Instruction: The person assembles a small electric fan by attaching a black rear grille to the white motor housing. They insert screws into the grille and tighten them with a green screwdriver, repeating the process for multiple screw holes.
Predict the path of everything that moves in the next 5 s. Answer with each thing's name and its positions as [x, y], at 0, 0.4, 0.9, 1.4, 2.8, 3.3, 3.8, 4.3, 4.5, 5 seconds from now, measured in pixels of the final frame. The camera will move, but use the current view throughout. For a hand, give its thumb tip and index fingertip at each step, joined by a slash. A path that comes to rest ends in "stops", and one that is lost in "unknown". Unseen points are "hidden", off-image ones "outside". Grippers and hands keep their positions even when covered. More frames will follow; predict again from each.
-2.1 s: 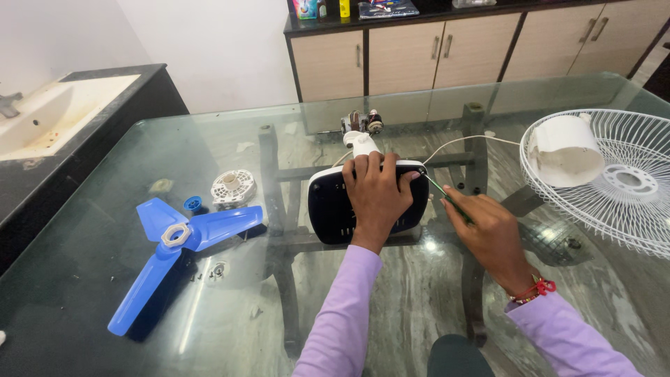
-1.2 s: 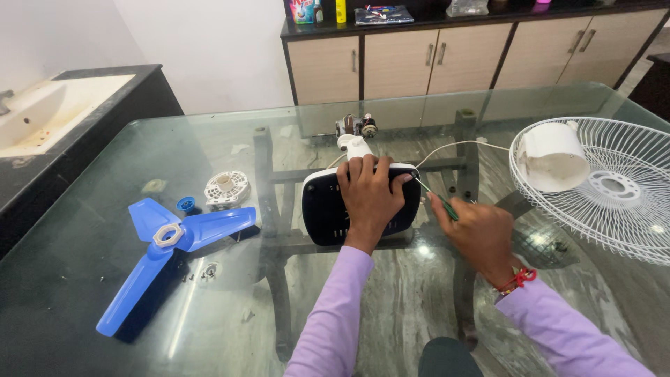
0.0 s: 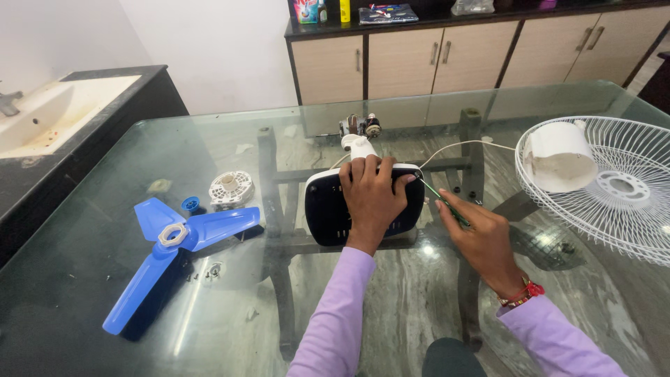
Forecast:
green screwdriver: [444, 202] [442, 199] [434, 203] [451, 206] [445, 196] [460, 191] [449, 211] [450, 212] [448, 209] [450, 215]
right hand: [440, 208]/[441, 188] [440, 208]/[441, 190] [440, 201]/[428, 214] [446, 207]/[446, 199] [446, 188]/[441, 210] [455, 193]/[460, 187] [444, 219]/[451, 208] stops

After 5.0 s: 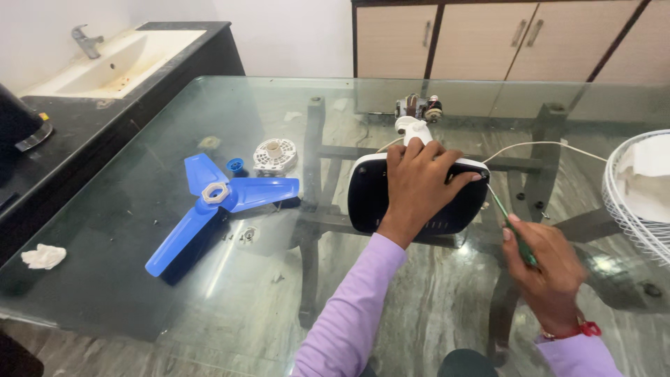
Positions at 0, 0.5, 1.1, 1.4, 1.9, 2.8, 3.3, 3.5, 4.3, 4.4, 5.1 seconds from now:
green screwdriver: [512, 226] [517, 225] [510, 220] [512, 219] [510, 219] [506, 214] [515, 209] [507, 215] [512, 209] [512, 204] [524, 210]
right hand: [507, 230]/[515, 220] [509, 229]/[519, 217] [506, 228]/[514, 211] [507, 226]/[514, 209] [505, 226]/[509, 207] [502, 215]/[504, 208] [515, 218]/[520, 198] [508, 224]/[513, 208] [511, 229]/[510, 204] [515, 227]/[512, 199] [518, 217]/[531, 202]

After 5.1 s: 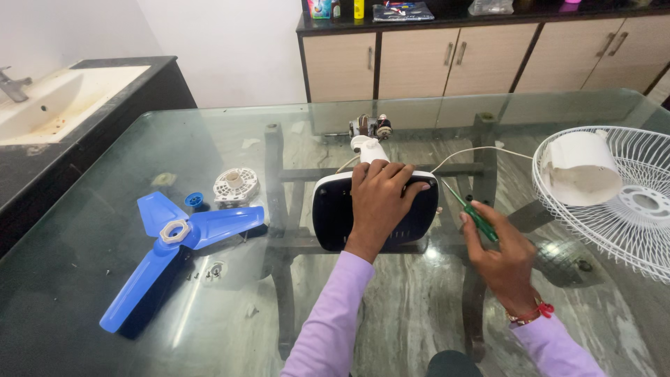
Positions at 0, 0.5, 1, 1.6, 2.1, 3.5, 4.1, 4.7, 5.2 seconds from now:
green screwdriver: [470, 210] [462, 215] [459, 211] [456, 209] [460, 217] [458, 212] [456, 216] [461, 210] [456, 210]
right hand: [466, 218]/[475, 203] [463, 223]/[468, 212] [458, 221]/[460, 206] [454, 225]/[456, 205] [457, 221]/[463, 206] [455, 224]/[459, 208] [451, 219]/[458, 215] [462, 223]/[460, 205] [457, 224]/[450, 204]

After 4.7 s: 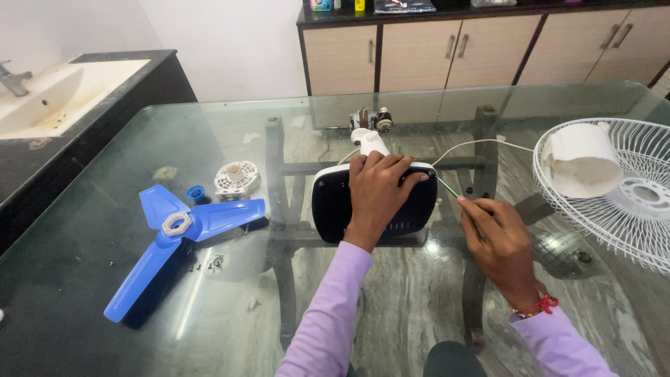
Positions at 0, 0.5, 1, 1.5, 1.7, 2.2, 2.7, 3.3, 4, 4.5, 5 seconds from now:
green screwdriver: [462, 201] [457, 201] [455, 206] [478, 201] [470, 203] [457, 208] [458, 204] [458, 203] [469, 209] [457, 211] [455, 208]
right hand: [463, 214]/[462, 196] [458, 216]/[451, 195] [449, 206]/[455, 197] [471, 202]/[480, 190] [461, 205]/[470, 193] [454, 215]/[459, 201] [458, 217]/[455, 201] [455, 216]/[458, 197] [460, 211]/[469, 200] [453, 215]/[458, 201] [450, 214]/[456, 199]

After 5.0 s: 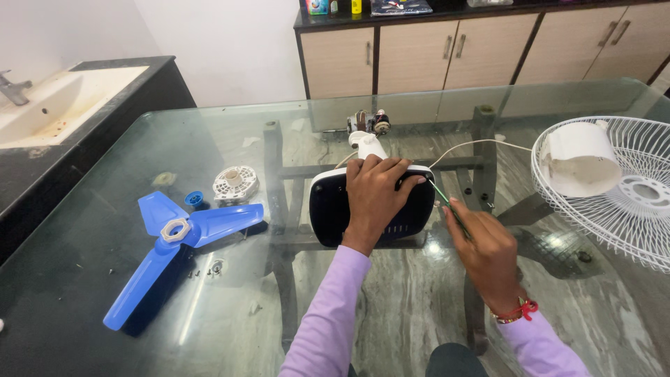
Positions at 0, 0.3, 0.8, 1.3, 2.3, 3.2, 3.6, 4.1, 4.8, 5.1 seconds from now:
green screwdriver: [450, 208] [443, 207] [455, 206] [453, 207] [448, 208] [516, 239] [523, 254] [519, 255] [514, 262] [514, 262]
small black rubber foot: [485, 196] [485, 196] [485, 196] [485, 196] [485, 196] [485, 196] [485, 196] [485, 196] [485, 196] [466, 188]
left hand: [422, 178]/[407, 164] [420, 176]/[406, 163] [421, 177]/[407, 164] [421, 177]/[407, 163] [420, 177]/[407, 163] [406, 228]/[408, 210] [401, 247]/[413, 244] [405, 255]/[423, 253] [400, 253]/[391, 261] [405, 236]/[390, 252]
right hand: [446, 215]/[451, 199] [436, 214]/[446, 202] [450, 208]/[458, 202] [447, 215]/[457, 200] [442, 213]/[450, 210] [511, 239]/[522, 233] [513, 251]/[524, 248] [510, 247]/[526, 246] [482, 190]/[490, 184] [464, 192]/[472, 183]

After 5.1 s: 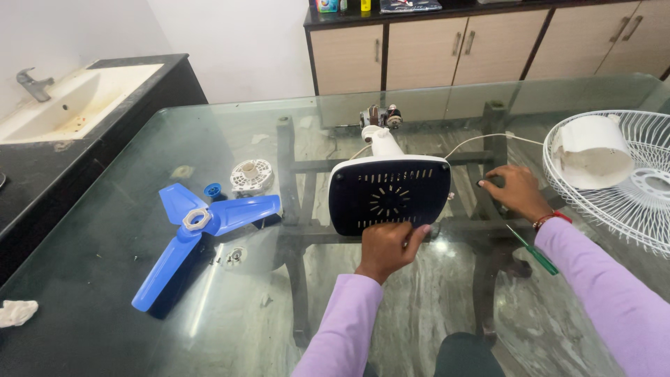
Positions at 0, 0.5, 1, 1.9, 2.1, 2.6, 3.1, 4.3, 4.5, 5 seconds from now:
small black rubber foot: [484, 181] [474, 178] [461, 206] [441, 223] [440, 222] [432, 219] [436, 223] [423, 217] [427, 221] [431, 224]
small metal screw: hidden hidden [514, 198] [514, 198] [514, 198] [514, 198] [512, 197] [465, 219] [451, 224] [449, 224]
left hand: [426, 226]/[410, 241] [424, 225]/[410, 225] [417, 223]/[423, 217] [444, 230]/[438, 219] [440, 228]/[437, 218] [434, 224]/[433, 213] [437, 224]/[433, 223] [419, 218]/[423, 212] [423, 222]/[427, 214] [428, 227]/[432, 218]
right hand: [482, 185]/[490, 176] [475, 184]/[478, 176] [461, 215]/[462, 200] [447, 235]/[448, 210] [445, 234]/[446, 212] [518, 195]/[521, 185] [509, 200]/[511, 195] [458, 225]/[460, 214] [446, 235]/[447, 224] [444, 234]/[444, 223]

